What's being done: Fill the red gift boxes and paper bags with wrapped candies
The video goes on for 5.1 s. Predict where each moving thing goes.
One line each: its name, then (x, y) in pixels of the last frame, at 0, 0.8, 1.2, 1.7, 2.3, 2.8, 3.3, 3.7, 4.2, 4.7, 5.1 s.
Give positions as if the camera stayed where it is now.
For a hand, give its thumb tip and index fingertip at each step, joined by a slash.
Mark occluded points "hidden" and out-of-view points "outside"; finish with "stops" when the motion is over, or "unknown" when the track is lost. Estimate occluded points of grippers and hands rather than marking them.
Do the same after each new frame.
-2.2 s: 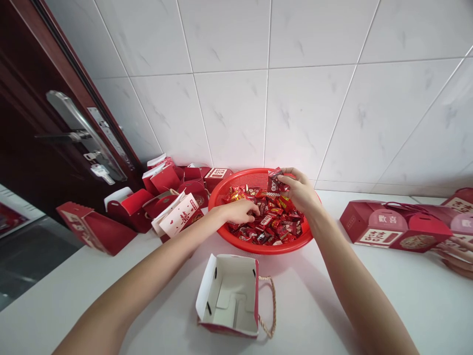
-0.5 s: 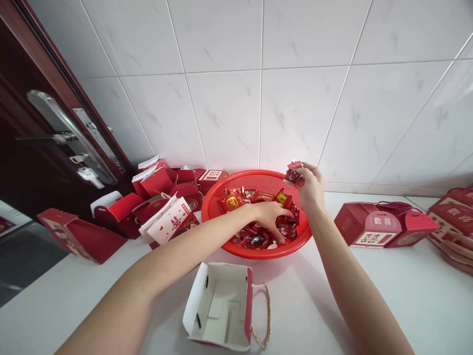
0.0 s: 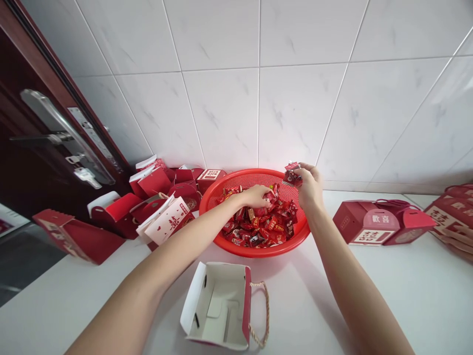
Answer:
bunch of red wrapped candies: (293, 174) (293, 174) (293, 172) (294, 173) (286, 172) (281, 174) (278, 175) (277, 175) (280, 176) (278, 177) (277, 179)
left hand: (268, 206)/(270, 203) (274, 196)/(271, 200) (291, 218)/(291, 215) (276, 196)/(280, 190) (270, 174)/(271, 165) (277, 175)/(277, 171) (276, 172)/(273, 172) (265, 162)/(263, 168) (248, 214)/(240, 202) (260, 199)/(259, 194) (264, 189)/(256, 189)
right hand: (295, 169)/(299, 165) (295, 168)/(299, 165) (297, 169)/(301, 163) (297, 169)/(302, 164) (288, 172)/(293, 167) (285, 173)/(289, 167) (282, 172)/(280, 170) (282, 173)/(282, 171) (283, 172)/(285, 172) (280, 174)/(282, 174) (280, 174)/(283, 174)

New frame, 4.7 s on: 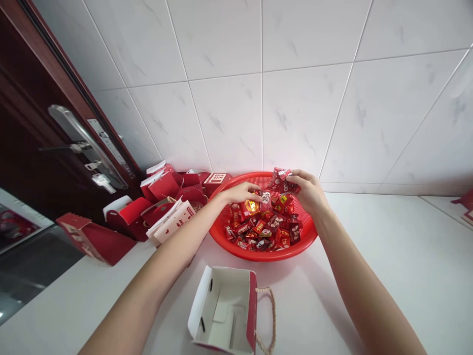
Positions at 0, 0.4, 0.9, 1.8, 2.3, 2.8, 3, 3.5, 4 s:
bunch of red wrapped candies: (282, 180) (282, 182) (283, 180) (284, 180) (283, 181) (273, 185) (272, 184) (286, 180) (289, 176)
left hand: (265, 202)/(264, 197) (268, 192)/(261, 192) (259, 179)/(257, 179) (239, 225)/(239, 216) (265, 197)/(258, 197) (267, 184)/(268, 184) (266, 190)/(269, 193) (273, 224)/(266, 222) (280, 221)/(272, 224)
right hand: (284, 177)/(287, 177) (284, 177)/(288, 177) (286, 176)/(290, 177) (286, 176)/(289, 176) (285, 175)/(289, 177) (272, 176)/(275, 175) (270, 178)/(272, 178) (282, 172)/(284, 172) (285, 170)/(285, 172)

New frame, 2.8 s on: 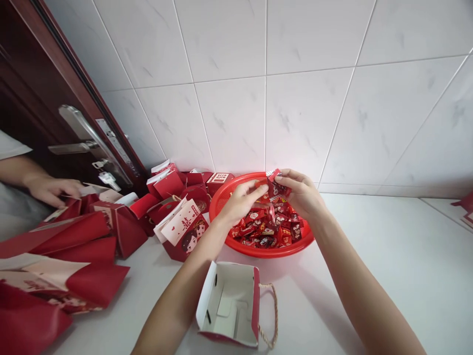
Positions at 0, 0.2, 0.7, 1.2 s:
bunch of red wrapped candies: (276, 184) (276, 184) (289, 180) (292, 176)
left hand: (270, 184)/(271, 184) (270, 190)/(271, 192) (276, 223)/(269, 221) (282, 220)/(274, 222)
right hand: (276, 176)/(278, 175) (273, 178)/(275, 178) (285, 172)/(287, 173) (289, 170)/(288, 172)

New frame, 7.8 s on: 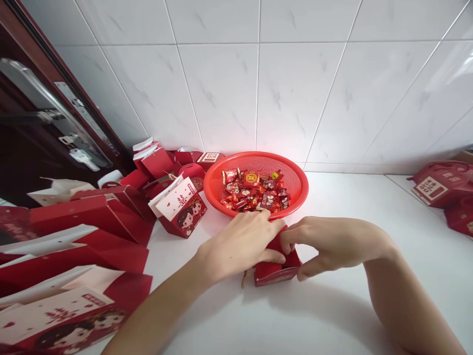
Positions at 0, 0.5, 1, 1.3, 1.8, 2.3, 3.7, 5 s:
red gift box with rope handle: (276, 258) (280, 263) (280, 261) (285, 266) (290, 290) (297, 316) hidden (373, 215)
left hand: (282, 256)/(276, 243) (260, 245)/(259, 254) (275, 262)/(268, 261) (280, 264)/(279, 255) (282, 261)/(273, 254) (287, 267)/(282, 247) (326, 258)/(339, 227) (324, 329)/(334, 333)
right hand: (299, 276)/(291, 264) (295, 250)/(312, 245) (295, 251)/(301, 247) (297, 241)/(295, 229) (296, 251)/(287, 238) (295, 251)/(289, 231) (304, 245)/(301, 218) (370, 209)/(377, 193)

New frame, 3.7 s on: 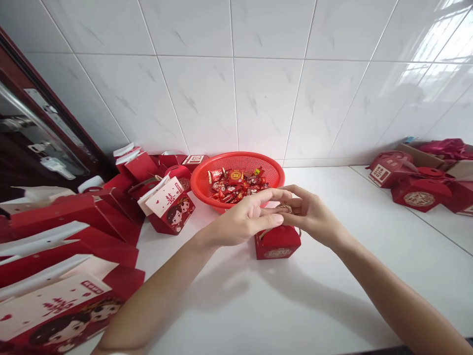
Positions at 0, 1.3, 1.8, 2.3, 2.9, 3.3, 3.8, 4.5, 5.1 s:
red gift box with rope handle: (277, 238) (333, 195) (369, 186) hidden hidden hidden (371, 184) stops
paper bag with cartoon wedding couple: (67, 306) (67, 306) (67, 306) (67, 306) (67, 306) (70, 305) (221, 230) (250, 248) (253, 251)
left hand: (288, 218)/(299, 198) (300, 287)/(309, 290) (299, 282)/(310, 290) (303, 284)/(308, 290) (173, 229)/(193, 213) (57, 261)/(77, 256) (221, 199)/(240, 202) (253, 211)/(262, 215) (247, 228)/(258, 211)
right hand: (275, 214)/(274, 198) (334, 192)/(339, 179) (367, 187)/(369, 178) unknown

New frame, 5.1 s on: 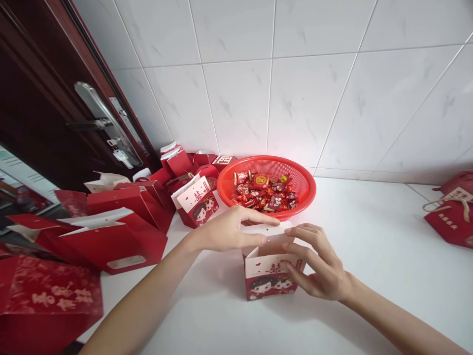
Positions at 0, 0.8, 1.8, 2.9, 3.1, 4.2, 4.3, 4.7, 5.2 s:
paper bag with cartoon wedding couple: (271, 268) (271, 250) (276, 271) (268, 248) stops
left hand: (268, 243)/(282, 225) (245, 229)/(271, 221) (256, 251)/(267, 246) (257, 192)/(264, 192) (256, 190)/(258, 187) (262, 186)/(268, 185) (264, 184)/(272, 182) (255, 194)/(258, 195) (252, 200)/(258, 193)
right hand: (289, 258)/(283, 249) (293, 258)/(292, 250) (291, 275)/(287, 256) (308, 207)/(301, 197) (297, 215)/(290, 205) (280, 177)/(279, 180) (273, 176)/(275, 184) (274, 188)/(273, 188) (280, 184)/(276, 184)

